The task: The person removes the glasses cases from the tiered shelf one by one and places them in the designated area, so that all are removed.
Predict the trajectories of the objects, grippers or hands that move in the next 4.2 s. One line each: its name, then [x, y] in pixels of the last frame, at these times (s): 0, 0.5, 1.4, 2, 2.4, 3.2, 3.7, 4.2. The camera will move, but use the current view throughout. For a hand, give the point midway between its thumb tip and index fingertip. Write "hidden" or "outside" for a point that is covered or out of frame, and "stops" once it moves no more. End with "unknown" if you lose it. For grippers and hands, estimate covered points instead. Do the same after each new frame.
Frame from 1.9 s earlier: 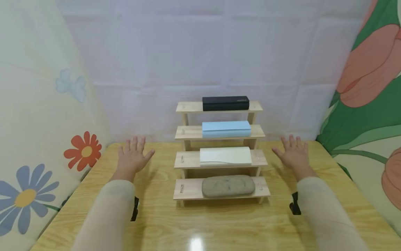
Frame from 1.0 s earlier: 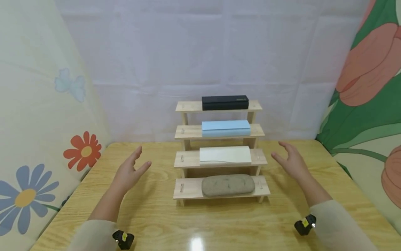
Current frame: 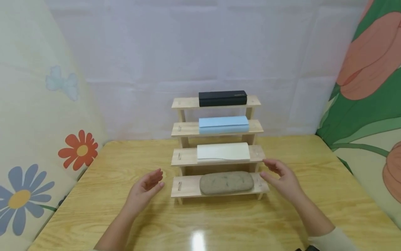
taupe oval glasses case: [227, 183] [227, 183] [227, 182] [227, 183] [228, 182] [256, 163] [272, 155] [288, 153]
left hand: [151, 174] [160, 187] [163, 191] stops
right hand: [248, 165] [238, 174] [224, 179] [218, 182] [221, 182] [249, 162] [265, 155] [280, 153]

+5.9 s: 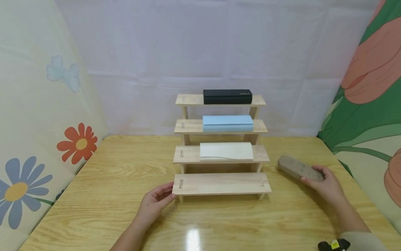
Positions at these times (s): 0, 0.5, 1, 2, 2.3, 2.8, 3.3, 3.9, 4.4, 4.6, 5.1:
taupe oval glasses case: [301, 170] [299, 172] [299, 171] [302, 170] [302, 170] [302, 165] [302, 161] [301, 158] stops
right hand: [292, 170] [290, 172] [291, 171] [297, 171] [299, 171] [299, 167] [299, 163] [300, 161] unknown

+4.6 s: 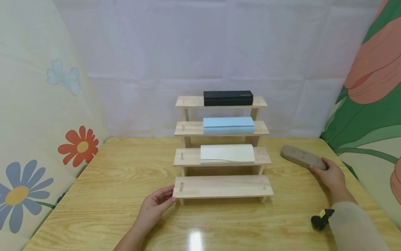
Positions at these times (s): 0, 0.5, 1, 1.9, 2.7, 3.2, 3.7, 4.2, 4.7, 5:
right hand: [303, 160] [304, 159] [304, 158] [293, 155] [275, 152] [260, 152] [247, 152] [236, 152] [230, 151] [226, 152]

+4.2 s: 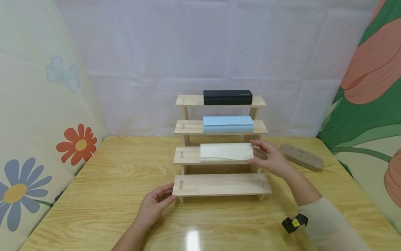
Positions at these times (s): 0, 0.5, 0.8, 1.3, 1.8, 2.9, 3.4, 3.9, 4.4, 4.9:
white glasses case: [227, 153] [227, 153] [227, 153] [227, 153] [227, 153] [233, 154] [241, 154] [251, 154] [261, 154] [273, 154]
right hand: [235, 150] [229, 150] [226, 151] [221, 151] [219, 151] [225, 153] [233, 153] [243, 153] [253, 154] [264, 155]

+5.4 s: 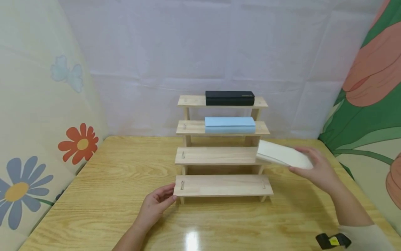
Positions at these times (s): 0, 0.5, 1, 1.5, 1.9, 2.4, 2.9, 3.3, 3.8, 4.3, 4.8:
white glasses case: [286, 156] [295, 157] [303, 158] [307, 162] [308, 166] [306, 170] [304, 172] stops
right hand: [277, 156] [287, 157] [295, 160] [298, 164] [299, 168] [298, 171] [295, 173] [294, 173] stops

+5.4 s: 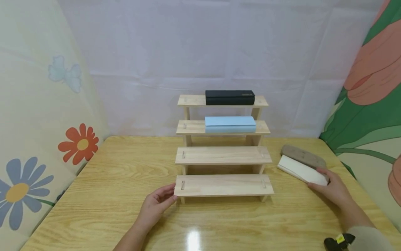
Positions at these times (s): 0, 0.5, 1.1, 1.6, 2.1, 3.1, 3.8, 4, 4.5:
right hand: [297, 175] [301, 173] [303, 170] [305, 167] [305, 166] [296, 154] [286, 146] [283, 143] [271, 134]

